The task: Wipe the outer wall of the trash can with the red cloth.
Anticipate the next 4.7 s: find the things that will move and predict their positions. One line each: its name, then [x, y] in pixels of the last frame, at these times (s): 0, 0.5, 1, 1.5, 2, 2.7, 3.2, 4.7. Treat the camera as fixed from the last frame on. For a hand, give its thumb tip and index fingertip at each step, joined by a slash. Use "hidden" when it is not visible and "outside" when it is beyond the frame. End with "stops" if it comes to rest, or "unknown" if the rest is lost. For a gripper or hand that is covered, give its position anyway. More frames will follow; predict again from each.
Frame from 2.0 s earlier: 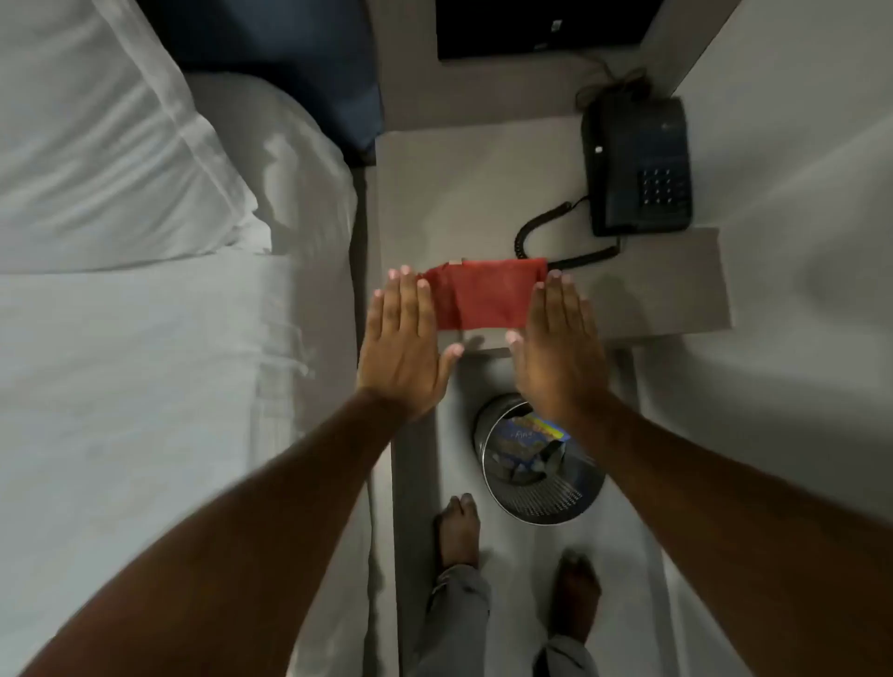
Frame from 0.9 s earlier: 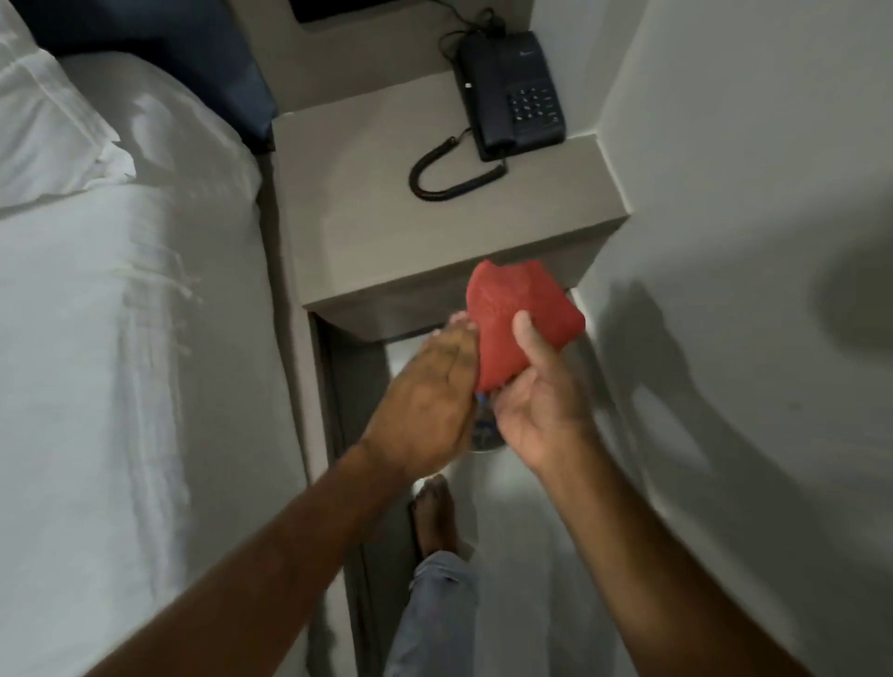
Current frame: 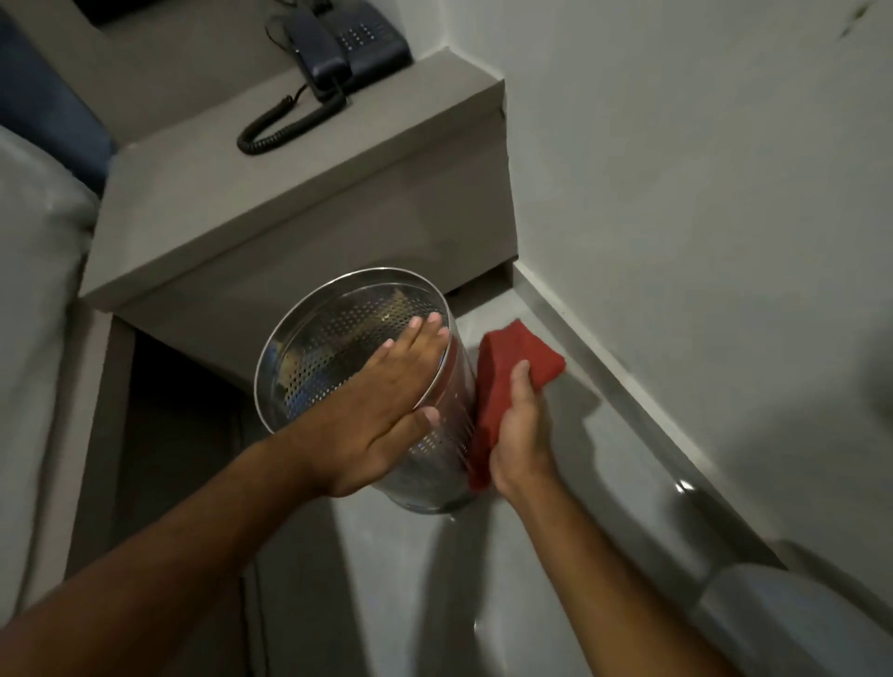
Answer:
red cloth: [508, 384] [513, 436] [505, 441] [480, 448] [485, 443] [468, 418] [471, 409] [486, 418]
left hand: [434, 406]/[442, 329] [436, 405]/[440, 321] [437, 398]/[438, 316] [425, 413]/[422, 332] [424, 415]/[419, 327] [400, 389]/[403, 314] [402, 372]/[404, 304] [412, 351]/[418, 290]
right hand: [511, 360]/[484, 357] [482, 400]/[472, 412] [482, 408]/[474, 406] [459, 440]/[456, 436] [461, 421]/[449, 428] [459, 383]/[443, 401] [460, 379]/[443, 387] [451, 417]/[452, 402]

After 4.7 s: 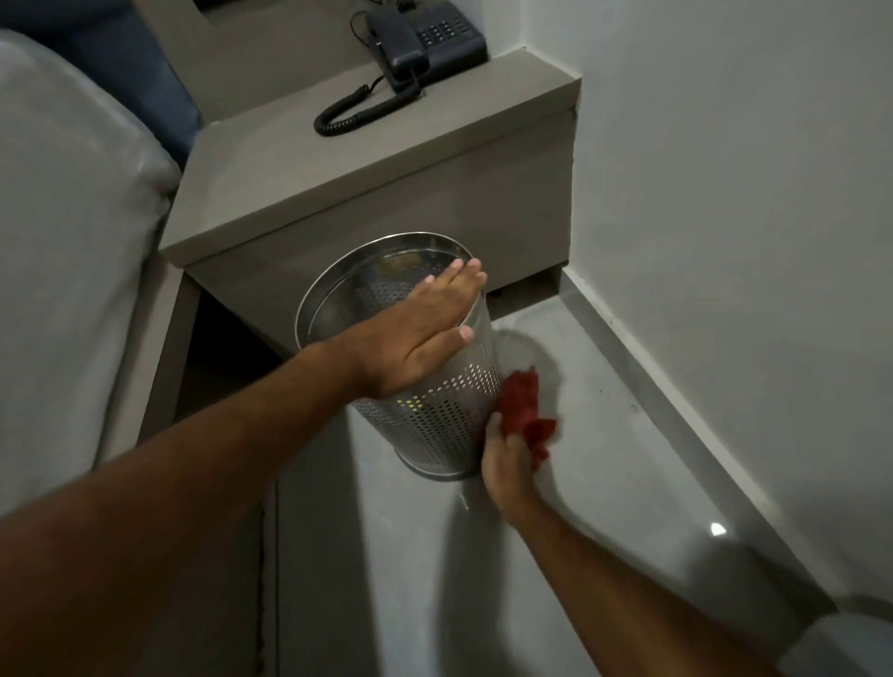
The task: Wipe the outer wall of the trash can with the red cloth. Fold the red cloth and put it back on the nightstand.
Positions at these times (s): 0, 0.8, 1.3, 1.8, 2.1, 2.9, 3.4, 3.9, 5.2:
red cloth: [523, 416] [531, 285] [509, 302] [528, 288] [535, 428] [520, 282] [515, 318] [521, 323] outside
left hand: [467, 330]/[478, 272] [457, 237]/[445, 220] [483, 314]/[482, 265] [483, 238]/[469, 219] [492, 305]/[482, 264] [465, 282]/[462, 242] [478, 308]/[479, 261] [459, 295]/[448, 248] unknown
right hand: [489, 410]/[490, 397] [503, 293]/[486, 269] [479, 311]/[474, 281] [511, 272]/[484, 285] [500, 427]/[517, 417] [494, 298]/[472, 285] [472, 333]/[489, 294] [489, 344]/[494, 330] outside

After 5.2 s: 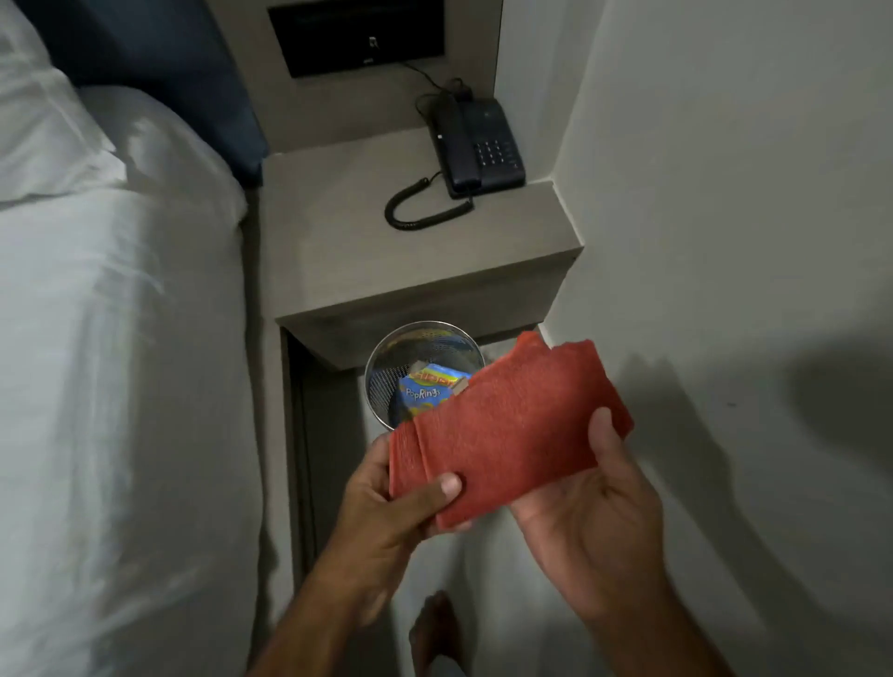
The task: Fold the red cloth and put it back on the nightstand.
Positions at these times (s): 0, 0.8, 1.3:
red cloth: [509, 426] [369, 262] [362, 237]
left hand: [457, 483]/[443, 437] [290, 272]/[265, 273] [322, 243]/[291, 231]
right hand: [581, 403]/[529, 366] [448, 255]/[440, 209] [406, 222]/[407, 205]

